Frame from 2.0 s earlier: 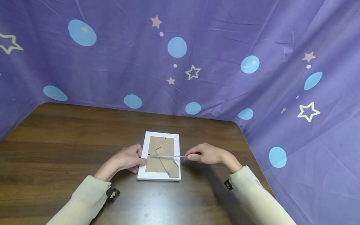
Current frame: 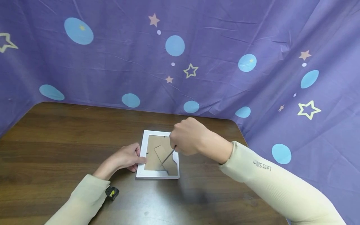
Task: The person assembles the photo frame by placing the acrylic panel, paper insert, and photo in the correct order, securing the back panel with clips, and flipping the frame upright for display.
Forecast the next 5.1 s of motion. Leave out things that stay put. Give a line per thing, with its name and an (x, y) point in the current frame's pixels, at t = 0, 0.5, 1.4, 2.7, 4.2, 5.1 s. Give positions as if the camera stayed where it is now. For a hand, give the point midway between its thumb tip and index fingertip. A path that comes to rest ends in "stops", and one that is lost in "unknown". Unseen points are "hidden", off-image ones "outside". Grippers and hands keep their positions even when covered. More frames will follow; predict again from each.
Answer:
screwdriver with black and yellow handle: (174, 149) (166, 149) (162, 137) (161, 136) (160, 137) (163, 140)
right hand: (177, 146) (164, 146) (159, 134) (157, 131) (156, 134) (160, 135)

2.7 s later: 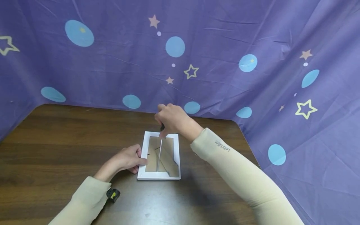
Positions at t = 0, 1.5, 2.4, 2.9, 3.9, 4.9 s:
screwdriver with black and yellow handle: (162, 137) (161, 138) (164, 141) (164, 142) (165, 141) (202, 135)
right hand: (158, 133) (157, 135) (161, 136) (161, 138) (162, 137) (201, 134)

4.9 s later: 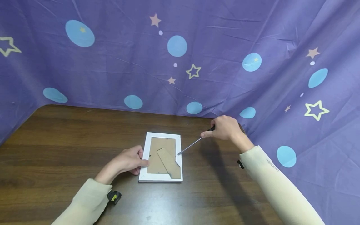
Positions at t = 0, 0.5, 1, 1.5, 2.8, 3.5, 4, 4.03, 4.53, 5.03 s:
screwdriver with black and yellow handle: (204, 136) (206, 143) (208, 153) (208, 156) (207, 152) (201, 142) (189, 140) (188, 140) (181, 143) (175, 145)
right hand: (204, 135) (203, 143) (208, 155) (206, 159) (206, 155) (201, 143) (189, 136) (188, 136) (180, 131) (168, 129)

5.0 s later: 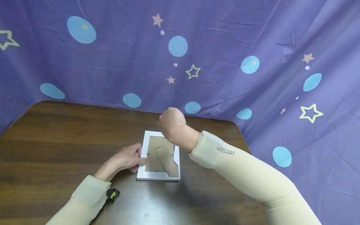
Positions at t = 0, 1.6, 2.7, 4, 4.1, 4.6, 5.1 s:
screwdriver with black and yellow handle: (174, 144) hidden (205, 152) (204, 151) (204, 150) (202, 147) (197, 145)
right hand: (167, 128) (158, 130) (204, 154) (203, 154) (203, 153) (202, 149) (196, 144)

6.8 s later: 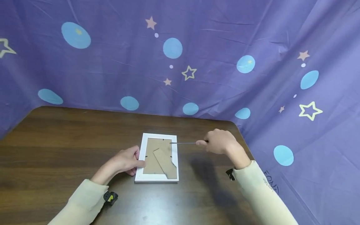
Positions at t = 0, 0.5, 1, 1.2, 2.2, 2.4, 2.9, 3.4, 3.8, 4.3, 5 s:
white photo frame: (158, 157) (158, 157) (158, 157) (158, 157) (158, 157) (158, 157) (158, 157) (158, 157) (158, 157) (157, 154) (157, 147)
screwdriver with black and yellow handle: (200, 143) (205, 140) (212, 142) (214, 144) (213, 150) stops
left hand: (137, 163) (137, 163) (138, 162) (138, 162) (138, 162) (138, 162) (138, 163) (137, 164) (137, 164) (136, 159) (137, 149)
right hand: (197, 147) (201, 146) (206, 147) (208, 148) (208, 153) (209, 153) (208, 153) (206, 142) (190, 138) (172, 145) (172, 140)

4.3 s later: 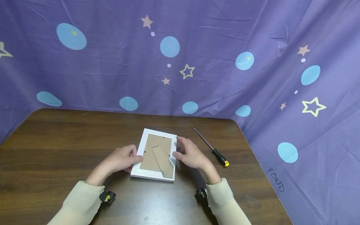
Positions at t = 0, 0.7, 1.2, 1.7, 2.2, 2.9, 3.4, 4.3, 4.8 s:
white photo frame: (156, 154) (156, 147) (154, 141) (152, 140) (152, 139) (159, 139) (167, 141) (166, 147) (165, 149)
left hand: (134, 159) (135, 149) (135, 141) (137, 140) (141, 142) (153, 151) (161, 160) (167, 169) (167, 171)
right hand: (171, 145) (171, 139) (176, 126) (177, 126) (176, 127) (176, 126) (176, 127) (174, 133) (174, 137)

